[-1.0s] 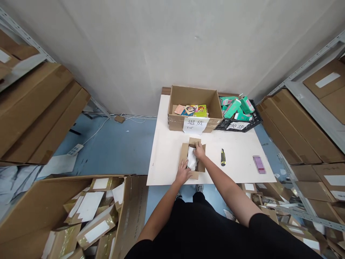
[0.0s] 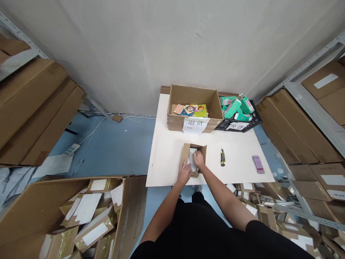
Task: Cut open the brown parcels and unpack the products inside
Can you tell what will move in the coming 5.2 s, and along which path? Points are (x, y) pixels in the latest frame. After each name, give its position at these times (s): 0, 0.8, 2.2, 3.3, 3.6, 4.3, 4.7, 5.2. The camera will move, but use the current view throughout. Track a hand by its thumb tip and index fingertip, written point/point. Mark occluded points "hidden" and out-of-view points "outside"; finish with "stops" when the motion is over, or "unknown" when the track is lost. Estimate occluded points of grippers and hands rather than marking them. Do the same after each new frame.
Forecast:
open small brown cardboard box: (194, 160) (193, 160) (181, 153) (188, 152) stops
green product carton: hidden hidden (209, 141) (211, 151) (211, 151) (216, 150) (225, 153) (225, 153)
pale green bottle: hidden hidden hidden hidden (209, 149) (234, 136) (240, 129) (246, 124)
white packing wrap: (193, 159) (193, 162) (183, 154) stops
left hand: (192, 174)/(192, 173) (193, 174)/(191, 172) (180, 166)/(180, 165) (210, 156)/(210, 146) (210, 155)/(208, 145) (217, 158)/(208, 142) (248, 129)/(232, 113) (259, 121)/(234, 98)
right hand: (195, 153)/(193, 152) (190, 153)/(192, 148) (213, 142)/(214, 135) (212, 152)/(210, 147) (212, 153)/(210, 147) (237, 135)/(234, 128) (247, 122)/(243, 113) (247, 135)/(250, 111)

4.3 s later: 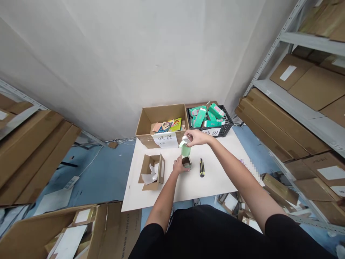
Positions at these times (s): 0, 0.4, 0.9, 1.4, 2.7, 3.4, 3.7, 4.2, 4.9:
green product carton: (186, 163) (186, 166) (186, 166) (186, 166) (186, 166) (185, 165) (184, 166) (201, 133) (209, 110)
pale green bottle: (185, 147) (186, 140) (186, 136) (184, 135) hidden (185, 163) (183, 164) hidden hidden
left hand: (189, 171)/(182, 156) (193, 140)/(178, 127) (191, 131)/(172, 115) (189, 132)/(173, 114) unknown
right hand: (187, 147)/(185, 140) (185, 134)/(186, 125) (185, 147)/(191, 122) (183, 151)/(193, 128) (184, 160)/(188, 145) (189, 159)/(187, 166) (184, 170)/(186, 164) (202, 136)/(204, 131) (210, 109)/(213, 103)

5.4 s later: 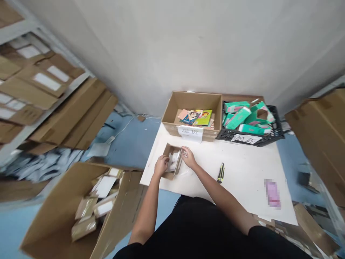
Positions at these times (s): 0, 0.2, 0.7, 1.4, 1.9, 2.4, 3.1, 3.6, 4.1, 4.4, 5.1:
open small brown cardboard box: (172, 160) (170, 159) (171, 159) (173, 160) (184, 158) (278, 200) hidden hidden hidden hidden hidden
taped brown parcel with white label: (105, 207) (105, 207) (105, 207) (105, 207) (105, 207) (105, 207) (105, 207) (105, 207) (105, 207) (105, 207) (108, 186)
white packing wrap: (172, 161) (171, 161) (174, 159) (175, 160) (183, 160) (274, 198) hidden hidden hidden hidden hidden
small white wrapping scrap: (185, 173) (185, 173) (185, 173) (183, 160) hidden hidden hidden hidden hidden hidden hidden
left hand: (167, 163)/(171, 159) (169, 179)/(168, 170) (173, 177)/(175, 167) (171, 177)/(169, 166) (176, 173)/(178, 173) (253, 205)/(254, 205) (255, 199)/(267, 192) (145, 189)/(142, 177) (82, 222)/(73, 215) (91, 206)/(82, 201) (110, 193)/(105, 189)
right hand: (181, 155)/(179, 147) (167, 172)/(163, 165) (188, 170)/(187, 163) (187, 163)/(184, 159) (184, 177)/(185, 170) (264, 223)/(264, 220) (287, 216)/(294, 208) (158, 178)/(155, 167) (93, 199)/(85, 192) (89, 187)/(82, 182) (110, 183)/(105, 179)

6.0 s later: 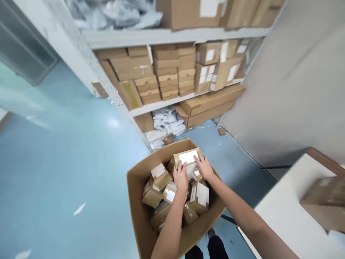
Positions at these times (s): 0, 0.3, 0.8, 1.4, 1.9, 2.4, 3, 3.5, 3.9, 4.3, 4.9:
taped brown parcel with white label: (188, 161) (221, 161) outside outside outside outside outside outside outside outside outside
left hand: (185, 171)/(186, 162) (216, 173)/(219, 163) outside outside outside outside outside outside outside outside outside
right hand: (198, 166)/(194, 156) (234, 174)/(231, 160) outside outside outside outside outside outside outside outside outside

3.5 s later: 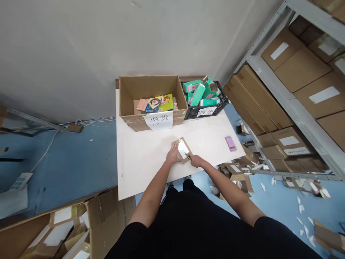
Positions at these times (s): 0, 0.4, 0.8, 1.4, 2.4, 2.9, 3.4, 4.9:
black and yellow utility knife: (189, 156) (201, 152) (197, 142) (203, 152) (203, 153) (201, 152) (203, 152) (194, 137)
left hand: (183, 162)/(179, 143) (187, 159)/(180, 145) (194, 158)/(183, 152) (194, 156)/(189, 148) (194, 155)/(189, 148) (193, 155)/(189, 148) (192, 155)/(189, 148) (184, 158)/(184, 151)
right hand: (192, 163)/(187, 156) (202, 159)/(200, 149) (194, 145)/(198, 140) (201, 149)/(201, 149) (201, 149)/(201, 151) (201, 150)/(200, 151) (201, 149)/(201, 150) (190, 141)/(194, 138)

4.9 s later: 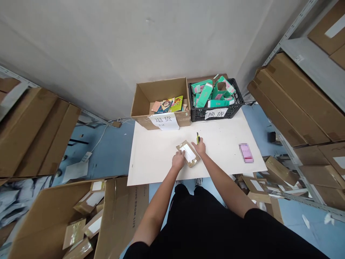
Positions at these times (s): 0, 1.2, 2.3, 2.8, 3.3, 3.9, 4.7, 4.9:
taped brown parcel with white label: (188, 153) (186, 153) (187, 154) (184, 154) (169, 155) (160, 156) (165, 154) (166, 153)
black and yellow utility knife: (198, 140) (201, 153) (199, 145) (196, 157) (180, 158) (169, 160) (165, 153) (166, 152)
left hand: (183, 160)/(185, 153) (192, 158)/(189, 151) (185, 158)/(181, 152) (178, 165)/(179, 156) (161, 170)/(167, 159) (157, 164)/(162, 154) (167, 163)/(166, 151) (167, 163)/(166, 151)
right hand: (192, 144)/(198, 141) (200, 157)/(201, 153) (194, 148)/(199, 147) (196, 149)/(195, 153) (178, 150)/(179, 153) (165, 158)/(169, 151) (165, 157)/(164, 153) (168, 161)/(167, 155)

